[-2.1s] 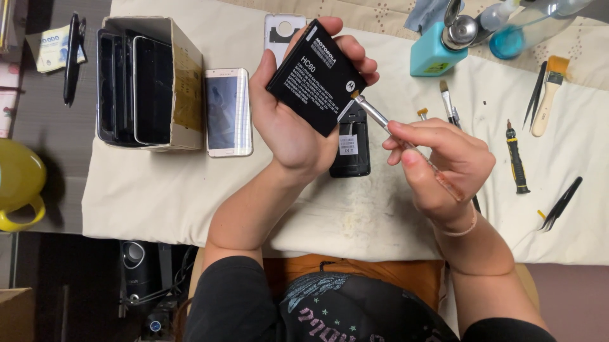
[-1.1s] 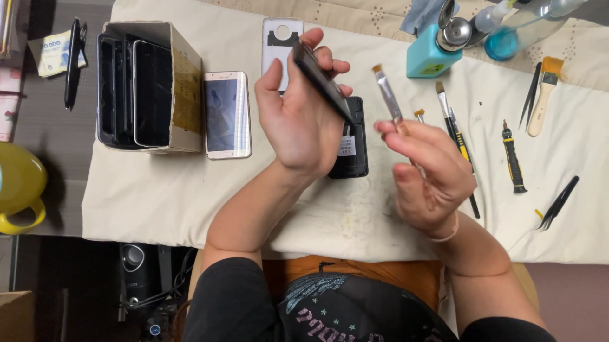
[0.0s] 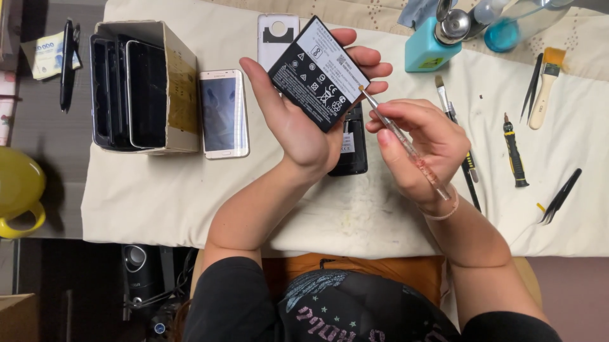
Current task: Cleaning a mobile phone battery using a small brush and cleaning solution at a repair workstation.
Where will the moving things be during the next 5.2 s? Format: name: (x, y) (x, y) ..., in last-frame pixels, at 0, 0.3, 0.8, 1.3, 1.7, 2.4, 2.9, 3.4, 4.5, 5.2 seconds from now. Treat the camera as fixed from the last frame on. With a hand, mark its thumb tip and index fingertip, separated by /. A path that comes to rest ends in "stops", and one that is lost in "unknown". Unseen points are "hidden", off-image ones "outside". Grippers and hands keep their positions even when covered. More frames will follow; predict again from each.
black Motorola phone battery: (319, 73) (320, 75) (317, 75) (314, 78) (317, 77) (317, 79) (318, 81) (323, 82) (329, 84) (331, 85)
small brush with clear glitter handle: (404, 143) (405, 144) (411, 146) (382, 173) (376, 176) (405, 149) (409, 143) (387, 169) (392, 169) (408, 149)
left hand: (242, 66)/(350, 41) (249, 62)/(352, 45) (242, 65)/(351, 46) (244, 68)/(347, 50) (251, 70)/(349, 50) (248, 71)/(349, 51) (249, 71)/(350, 54) (262, 69)/(356, 59) (268, 72)/(363, 60) (272, 70)/(370, 60)
right hand: (382, 128)/(382, 109) (389, 138)/(379, 111) (400, 139)/(399, 123) (370, 167)/(365, 154) (365, 173)/(360, 158) (393, 145)/(390, 129) (398, 138)/(396, 123) (374, 162)/(370, 151) (380, 164)/(374, 152) (399, 144)/(397, 128)

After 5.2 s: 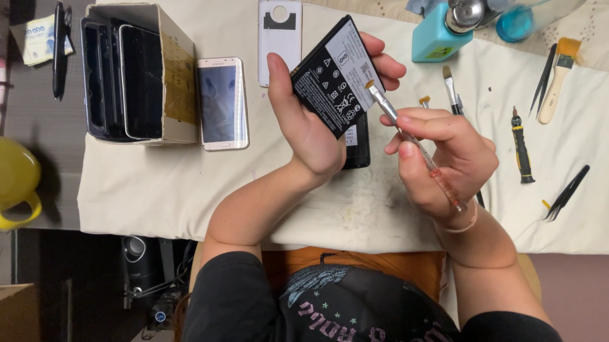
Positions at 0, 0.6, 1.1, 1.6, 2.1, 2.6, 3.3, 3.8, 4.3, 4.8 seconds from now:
black Motorola phone battery: (336, 77) (338, 77) (341, 79) (345, 78) stops
small brush with clear glitter handle: (416, 146) (417, 143) (392, 167) (385, 174) (402, 159) (427, 137) (422, 137) (404, 155) (387, 176) (394, 166)
left hand: (272, 60)/(379, 50) (273, 61)/(381, 50) (276, 61)/(381, 53) (284, 59)/(382, 53) (282, 60)/(382, 52) (282, 66)/(384, 55) (282, 68)/(383, 55) (286, 68)/(385, 56) stops
right hand: (406, 140)/(404, 124) (409, 137)/(410, 120) (381, 162)/(375, 146) (373, 170)/(368, 154) (393, 156)/(383, 139) (419, 134)/(413, 117) (415, 136)/(411, 117) (395, 152)/(391, 133) (394, 188)/(367, 153) (401, 175)/(378, 143)

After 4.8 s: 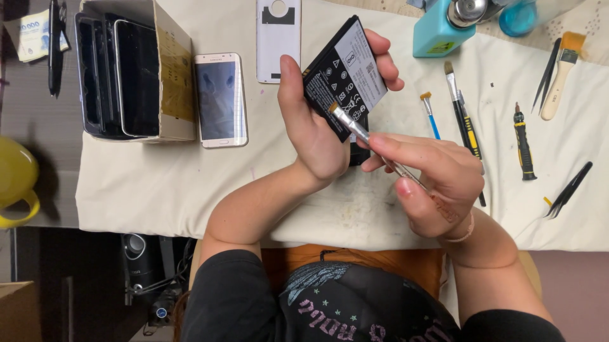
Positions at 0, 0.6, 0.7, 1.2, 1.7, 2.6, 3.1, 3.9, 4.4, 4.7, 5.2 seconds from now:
black Motorola phone battery: (344, 78) (346, 80) (347, 80) (349, 81) (347, 81) (352, 81) (352, 83) (356, 85) (355, 87) stops
small brush with clear glitter handle: (394, 165) (418, 139) (421, 142) (428, 131) (409, 145) (389, 167) (404, 151) (427, 130) (421, 137) (415, 142) (408, 160)
left hand: (284, 61)/(382, 49) (285, 63)/(384, 51) (286, 62)/(388, 53) (288, 61)/(391, 55) (289, 63)/(388, 54) (298, 59)/(390, 55) (296, 65)/(389, 60) (302, 69)/(393, 64) (303, 75)/(392, 62) (303, 74)/(391, 63) (306, 80)/(395, 67)
right hand: (401, 175)/(378, 141) (424, 151)/(406, 112) (429, 151)/(410, 113) (439, 142)/(420, 104) (416, 156)/(400, 117) (396, 180)/(373, 146) (412, 163)/(394, 126) (437, 144)/(420, 103) (429, 150)/(412, 111) (423, 156)/(407, 117) (418, 175)/(401, 136)

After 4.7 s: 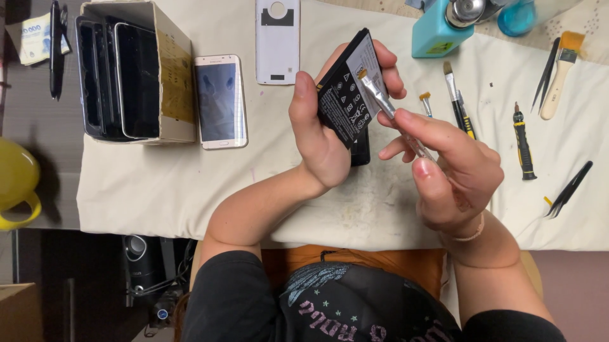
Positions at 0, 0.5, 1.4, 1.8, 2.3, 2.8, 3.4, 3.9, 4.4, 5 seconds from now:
black Motorola phone battery: (353, 89) (355, 92) (360, 92) (360, 94) (358, 97) (360, 98) (362, 99) stops
small brush with clear glitter handle: (413, 143) (406, 160) (394, 185) (398, 178) (418, 155) (431, 137) (430, 136) (410, 159) (390, 176) (399, 170)
left hand: (301, 75)/(388, 64) (304, 81)/(392, 68) (308, 81)/(395, 70) (312, 86)/(397, 72) (307, 91)/(394, 67) (310, 92)/(395, 74) (315, 95)/(398, 71) (312, 92)/(396, 69) (313, 89)/(394, 71) (319, 87)/(400, 68)
right hand: (420, 156)/(405, 117) (415, 175)/(399, 136) (404, 200)/(379, 163) (408, 196)/(383, 159) (427, 172)/(412, 130) (443, 154)/(425, 112) (442, 158)/(425, 113) (418, 175)/(403, 134) (396, 196)/(377, 156) (405, 184)/(385, 146)

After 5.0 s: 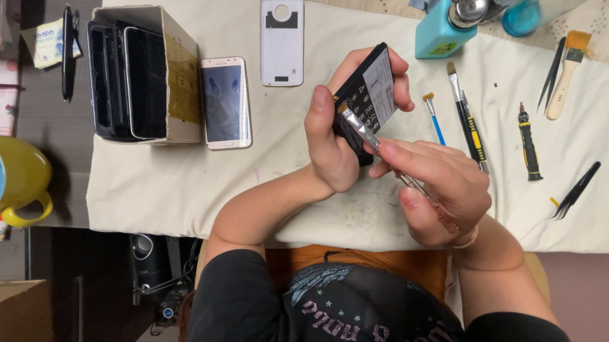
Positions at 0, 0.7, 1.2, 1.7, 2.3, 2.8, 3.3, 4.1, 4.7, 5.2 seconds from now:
black Motorola phone battery: (365, 99) (363, 99) (366, 100) (368, 100) (373, 101) (375, 101) (373, 102) (373, 102) (396, 106) (409, 113)
small brush with clear glitter handle: (400, 170) (429, 138) (436, 133) (418, 154) (402, 183) (403, 182) (406, 169) (441, 132) (485, 147) (490, 158)
left hand: (320, 89)/(400, 70) (315, 89)/(397, 62) (323, 90)/(400, 64) (328, 90)/(404, 66) (336, 94)/(408, 68) (330, 91)/(410, 70) (327, 91)/(407, 70) (333, 92)/(413, 59) (426, 114)/(442, 69) (419, 106)/(455, 74)
right hand: (406, 184)/(386, 147) (444, 154)/(427, 115) (448, 150)/(432, 107) (426, 172)/(412, 129) (408, 197)/(387, 160) (408, 194)/(389, 157) (415, 187)/(398, 148) (456, 152)/(440, 108) (475, 137)/(485, 106) (456, 121)/(471, 108)

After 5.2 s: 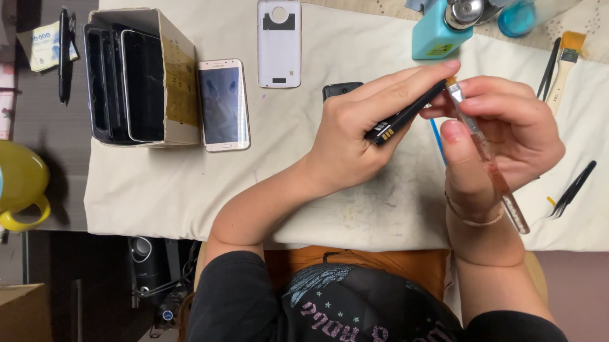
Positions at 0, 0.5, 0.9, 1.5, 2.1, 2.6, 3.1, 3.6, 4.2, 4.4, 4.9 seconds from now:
small brush with clear glitter handle: (486, 155) (501, 154) (495, 161) (482, 183) (460, 195) (459, 199) (472, 188) (504, 165) (510, 158) (505, 162) (483, 183)
left hand: (416, 104)/(451, 71) (402, 105)/(452, 70) (395, 109)/(451, 76) (400, 103)/(447, 72) (403, 113)/(448, 75) (418, 110)/(448, 75) (382, 120)/(449, 76) (385, 121)/(452, 79) (393, 110)/(454, 77) (394, 111)/(452, 77) (386, 120)/(451, 76)
right hand: (452, 118)/(467, 106) (455, 118)/(459, 94) (447, 124)/(447, 107) (441, 148)/(439, 134) (418, 163)/(411, 151) (413, 168)/(407, 156) (427, 152)/(424, 141) (454, 124)/(459, 107) (465, 115)/(467, 98) (457, 119)/(464, 102) (434, 146)/(435, 133)

